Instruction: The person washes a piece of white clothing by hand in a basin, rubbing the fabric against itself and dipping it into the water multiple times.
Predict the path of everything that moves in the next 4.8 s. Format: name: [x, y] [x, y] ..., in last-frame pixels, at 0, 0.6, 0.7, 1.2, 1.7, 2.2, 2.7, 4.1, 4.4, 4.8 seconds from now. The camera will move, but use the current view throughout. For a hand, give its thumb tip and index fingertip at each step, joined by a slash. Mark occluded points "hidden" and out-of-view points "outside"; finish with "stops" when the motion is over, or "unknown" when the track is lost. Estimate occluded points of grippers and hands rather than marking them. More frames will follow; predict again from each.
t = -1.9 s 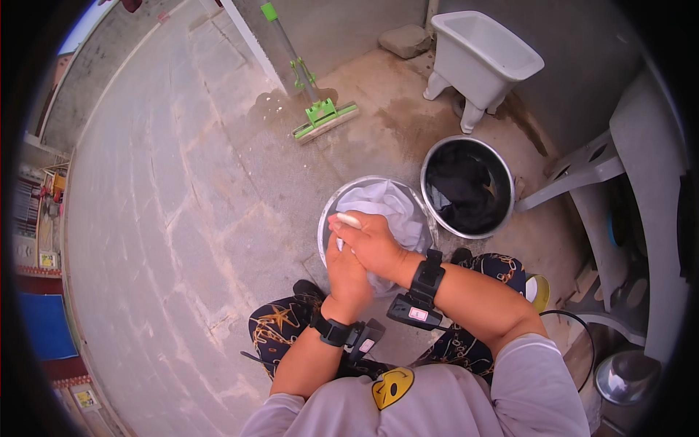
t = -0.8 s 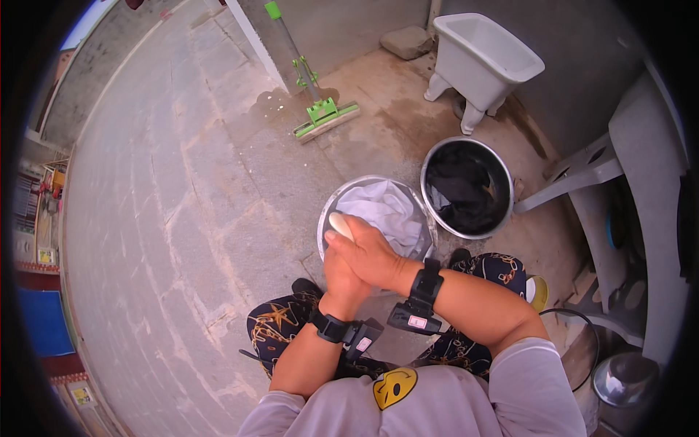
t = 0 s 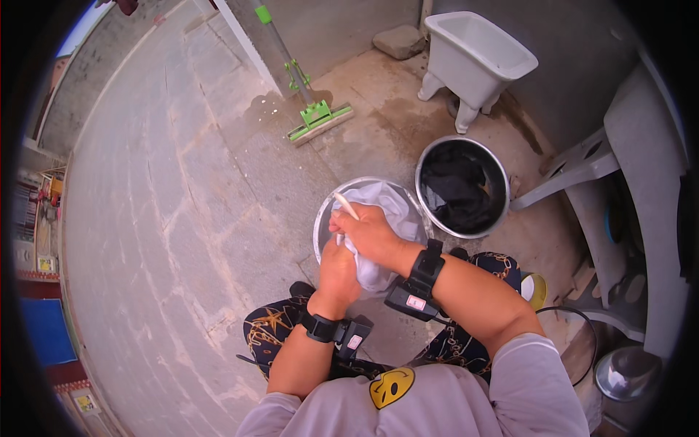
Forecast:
white garment: [369, 265] [359, 271] [362, 272] [357, 245] [359, 231] [352, 239] [374, 280] [370, 264] [367, 279] [371, 274]
thin white soap bar: [346, 206] [357, 228] [358, 222] [391, 195] [416, 171] [373, 215] [339, 217] [354, 208] [347, 223] [358, 211]
left hand: [354, 233]/[364, 226] [352, 242]/[361, 225] [360, 245]/[363, 225] [317, 222]/[331, 219] [322, 233]/[319, 216] [324, 218]/[346, 203] [333, 222]/[359, 203] [350, 232]/[361, 225] stops
right hand: [337, 214]/[333, 218] [337, 239]/[336, 223] [334, 234]/[336, 235] [367, 215]/[369, 217] [391, 184]/[392, 183] [353, 213]/[357, 189] [334, 222]/[336, 194] [331, 219]/[330, 227] [331, 223]/[330, 218] [338, 215]/[335, 219]

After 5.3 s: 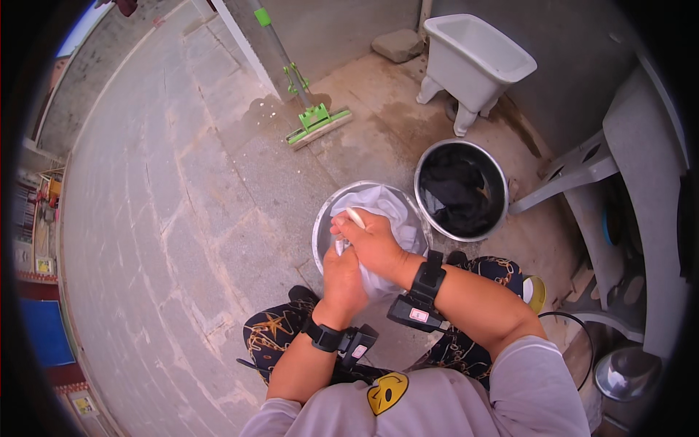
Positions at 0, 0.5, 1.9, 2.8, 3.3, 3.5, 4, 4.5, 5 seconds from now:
white garment: [371, 279] [363, 226] [351, 230] [353, 242] [342, 239] [354, 243] [366, 249] [364, 256] [359, 280]
thin white soap bar: [355, 219] [339, 260] [421, 167] [355, 192] [338, 201] [335, 202] [362, 196] [355, 206] [349, 214]
left hand: [351, 238]/[359, 232] [330, 235]/[336, 229] [307, 229]/[317, 217] [342, 232]/[368, 211] [347, 235]/[365, 213] [357, 235]/[361, 213] [363, 249]/[367, 228] [364, 257]/[364, 236] [359, 240]/[364, 219]
right hand: [337, 228]/[331, 228] [330, 243]/[322, 231] [391, 186]/[384, 180] [337, 212]/[344, 183] [339, 210]/[337, 197] [339, 203]/[336, 198] [343, 207]/[353, 198] [344, 214]/[346, 204] [339, 209]/[336, 195]

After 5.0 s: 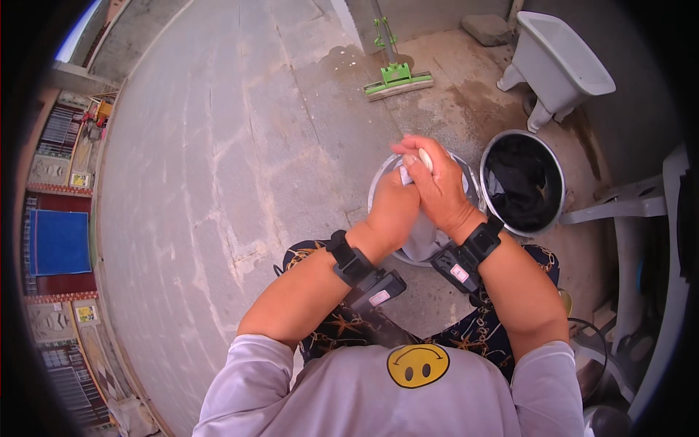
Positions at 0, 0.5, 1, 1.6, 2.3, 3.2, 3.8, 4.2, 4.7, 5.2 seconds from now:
white garment: [417, 229] [410, 201] [405, 241] [417, 214] [418, 201] [424, 226] [410, 242] [424, 234] [410, 251] [419, 242]
thin white soap bar: [425, 161] [443, 160] [446, 163] [434, 182] [460, 160] [425, 161] [408, 173] [428, 150] [405, 177] [409, 166]
left hand: [427, 189]/[436, 171] [431, 230]/[444, 213] [400, 261]/[408, 237] [428, 225]/[437, 205] [414, 199]/[399, 163] [409, 187]/[414, 182] [406, 177]/[410, 176] [418, 181]/[419, 181] [405, 180]/[412, 185] [413, 183]/[413, 179]
right hand: [417, 152]/[416, 139] [423, 159]/[421, 161] [420, 162]/[416, 160] [415, 180]/[414, 182] [436, 164]/[426, 167] [416, 168]/[418, 161] [403, 176]/[401, 165] [414, 165]/[416, 153] [402, 184]/[404, 171] [403, 178]/[403, 162]

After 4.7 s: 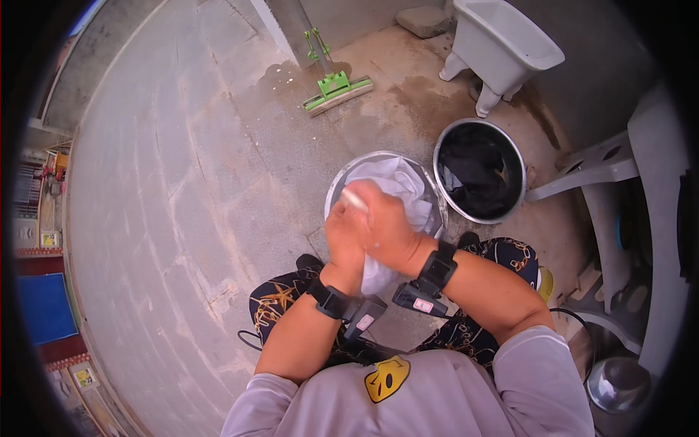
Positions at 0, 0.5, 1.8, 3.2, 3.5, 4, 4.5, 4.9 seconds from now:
white garment: [375, 273] [381, 263] [369, 210] [355, 190] [364, 199] [361, 195] [364, 201] [374, 208]
thin white soap bar: [354, 200] [355, 188] [424, 136] [348, 200] [386, 231] [380, 238] [390, 208] [397, 185]
left hand: [355, 201]/[364, 203] [364, 203]/[364, 198] [330, 193]/[338, 170] [385, 232]/[377, 212] [397, 227]/[389, 212] [390, 226]/[384, 210] [360, 196]/[370, 193] [362, 192]/[380, 188]
right hand: [351, 208]/[352, 194] [351, 202]/[349, 186] [409, 141]/[399, 147] [350, 206]/[345, 182] [378, 172]/[374, 168] [374, 178]/[372, 176] [370, 184]/[369, 180] [407, 133]/[400, 130]

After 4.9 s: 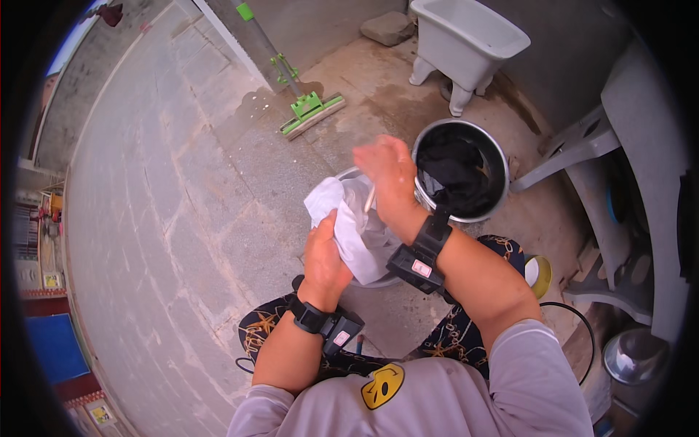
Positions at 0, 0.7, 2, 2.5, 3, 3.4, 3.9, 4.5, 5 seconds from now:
white garment: [349, 224] [358, 232] [361, 220] [363, 245] [347, 248] [360, 234] [331, 225] [328, 220] [343, 217]
thin white soap bar: [370, 199] [363, 187] [388, 147] [353, 191] [348, 209] [367, 161] [333, 210] [316, 285] [353, 179]
left hand: [336, 210]/[353, 204] [357, 231]/[366, 221] [334, 221]/[345, 203] [352, 233]/[359, 218] [332, 222]/[340, 208] [333, 216]/[355, 205] [331, 223]/[364, 223] [333, 220]/[345, 198] [357, 234]/[361, 212]
right hand: [372, 147]/[367, 144] [343, 192]/[339, 194] [360, 165]/[358, 167] [343, 201]/[348, 198] [336, 215]/[342, 213] [352, 170]/[341, 177] [331, 218]/[327, 207] [318, 245]/[313, 234] [340, 200]/[340, 194]

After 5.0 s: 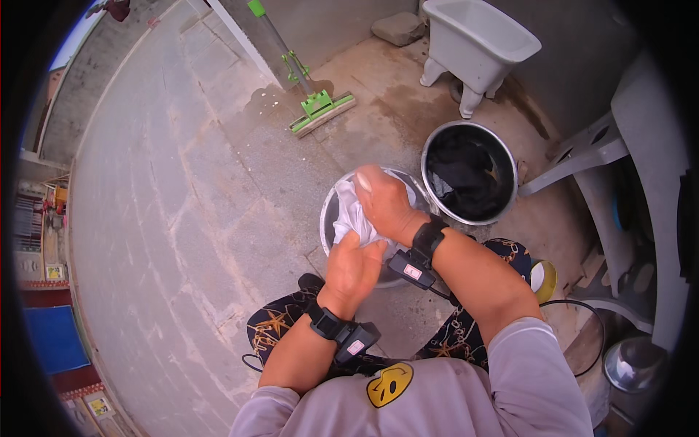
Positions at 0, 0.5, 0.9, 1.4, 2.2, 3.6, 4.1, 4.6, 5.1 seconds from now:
white garment: [353, 219] [334, 227] [354, 217] [340, 206] [337, 212] [331, 261] [327, 270] [323, 277] [325, 276]
thin white soap bar: [364, 181] [344, 209] [381, 161] [394, 156] [334, 246] [341, 222] [361, 196] [336, 244] [335, 245]
left hand: [366, 235]/[371, 214] [353, 229]/[355, 207] [341, 224]/[353, 201] [323, 212]/[321, 190] [314, 207]/[339, 198] [317, 231]/[331, 215] [316, 226]/[332, 229] [320, 241]/[334, 247] [326, 247]/[338, 247]
right hand: [350, 202]/[350, 196] [341, 215]/[340, 209] [367, 166]/[368, 165] [377, 157]/[363, 169] [339, 235]/[329, 215] [348, 242]/[306, 208] [349, 234]/[321, 203] [317, 290]/[309, 259] [325, 278]/[311, 243]

